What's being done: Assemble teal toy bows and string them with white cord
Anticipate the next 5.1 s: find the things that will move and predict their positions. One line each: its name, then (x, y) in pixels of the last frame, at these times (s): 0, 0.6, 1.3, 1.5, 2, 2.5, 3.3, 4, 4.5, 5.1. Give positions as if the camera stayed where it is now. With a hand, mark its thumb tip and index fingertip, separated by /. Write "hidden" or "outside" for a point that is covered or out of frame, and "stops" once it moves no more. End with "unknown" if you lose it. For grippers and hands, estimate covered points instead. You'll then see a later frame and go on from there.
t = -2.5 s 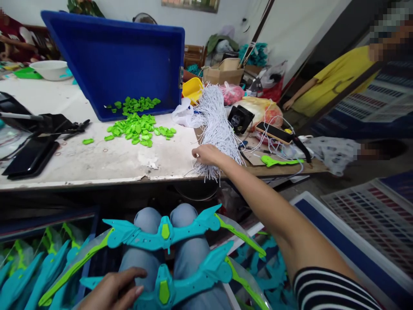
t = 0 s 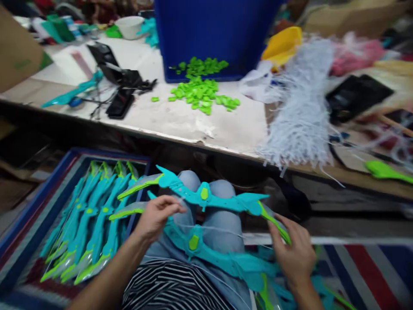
teal and green toy bow: (205, 195) (203, 193) (200, 192) (200, 191) (188, 194) (175, 196) (187, 207) (189, 211) (201, 214) (195, 213)
white cord: (216, 229) (162, 215) (160, 197) (160, 198) (153, 199) (144, 202) (153, 221) (154, 239) (191, 263) (157, 252)
left hand: (179, 203)/(178, 200) (131, 179)/(137, 184) (132, 159)/(135, 163) (132, 161)/(136, 164) (131, 156)/(134, 156) (129, 163)/(133, 164) (119, 162)/(120, 162) (119, 164)/(125, 165) (128, 175)/(133, 177) (119, 190)/(124, 185)
right hand: (261, 223)/(264, 212) (193, 191)/(186, 183) (192, 191)/(187, 182) (193, 191)/(187, 182) (190, 190)/(186, 183) (130, 161)/(133, 166) (128, 168)/(126, 172) (125, 163)/(120, 165) (131, 173)/(132, 178) (126, 209)/(122, 211)

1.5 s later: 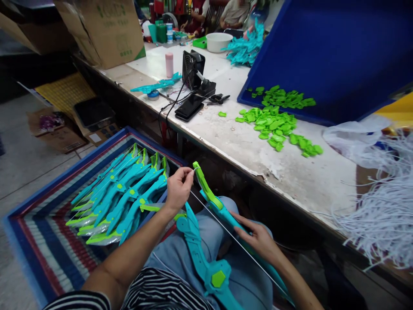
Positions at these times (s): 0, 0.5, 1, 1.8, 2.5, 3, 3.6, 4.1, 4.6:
teal and green toy bow: (242, 231) (238, 233) (236, 236) (255, 262) (262, 272) (264, 276) (250, 265) (244, 268) (244, 268)
teal and green toy bow: (217, 278) (217, 278) (217, 278) (217, 278) (217, 278) (217, 278) (217, 278) (207, 272) (216, 309)
white cord: (236, 239) (236, 241) (219, 235) (248, 280) outside outside (220, 303) outside outside
white cord: (159, 259) hidden hidden hidden hidden hidden hidden (167, 274) outside
left hand: (194, 171)/(194, 174) (200, 169)/(196, 167) (197, 175)/(194, 174) (189, 170)/(188, 170) (194, 176)/(194, 176) (190, 186)/(192, 189) (173, 193)/(177, 190) (157, 258)/(154, 265) (128, 232)/(127, 236)
right hand: (235, 226)/(228, 212) (233, 225)/(227, 212) (196, 173)/(194, 177) (193, 179)/(189, 181) (197, 175)/(190, 174) (193, 184)/(191, 189) (173, 216)/(168, 215) (164, 215)/(158, 201) (161, 245)/(163, 226)

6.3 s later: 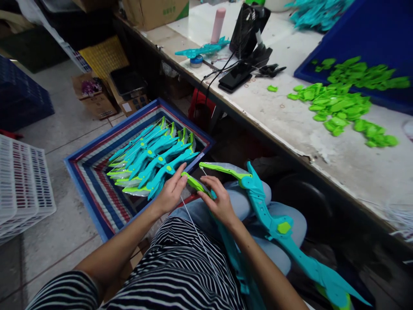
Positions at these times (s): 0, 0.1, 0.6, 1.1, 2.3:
teal and green toy bow: (236, 258) (236, 259) (242, 264) (225, 221) (233, 252)
white cord: (201, 243) (202, 243) (205, 243) (212, 259) (207, 249)
left hand: (186, 174)/(186, 164) (187, 175)/(189, 165) (190, 178)/(195, 178) (184, 173)/(183, 176) (189, 179)/(194, 180)
right hand: (199, 190)/(198, 180) (197, 184)/(194, 175) (207, 161)/(204, 167) (186, 182)/(180, 183) (194, 178)/(187, 179)

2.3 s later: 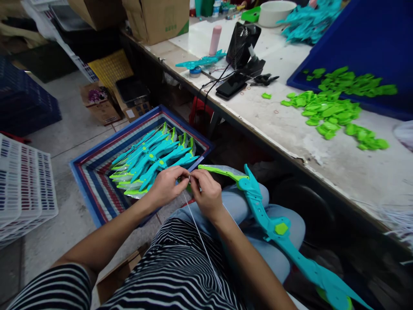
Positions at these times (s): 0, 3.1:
teal and green toy bow: (229, 250) (236, 265)
white cord: (203, 244) (236, 286)
left hand: (187, 179)/(192, 180) (212, 258)/(239, 271)
right hand: (191, 177)/(185, 178) outside

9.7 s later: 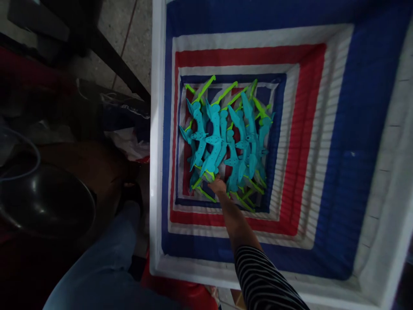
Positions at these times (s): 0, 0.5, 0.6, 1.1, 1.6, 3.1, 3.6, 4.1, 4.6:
teal and green toy bow: (216, 139) (187, 165) (155, 232) hidden outside outside outside outside outside
teal and green toy bow: (208, 139) (201, 174) (180, 245) hidden outside outside stops
teal and green toy bow: (223, 142) (211, 202) hidden hidden outside hidden outside stops
right hand: (208, 181)/(212, 180) (177, 260)/(183, 256) outside unknown

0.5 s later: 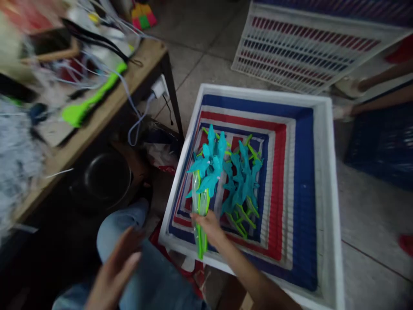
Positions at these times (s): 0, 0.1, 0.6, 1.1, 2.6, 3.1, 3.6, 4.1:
teal and green toy bow: (205, 162) (197, 170) outside outside (47, 295) (45, 299) outside outside
teal and green toy bow: (212, 168) (205, 177) outside outside outside stops
teal and green toy bow: (217, 171) (211, 188) hidden outside hidden outside stops
small green plastic cap: hidden hidden hidden hidden outside outside outside (36, 306)
right hand: (190, 214)/(192, 218) (168, 239)/(171, 235) unknown

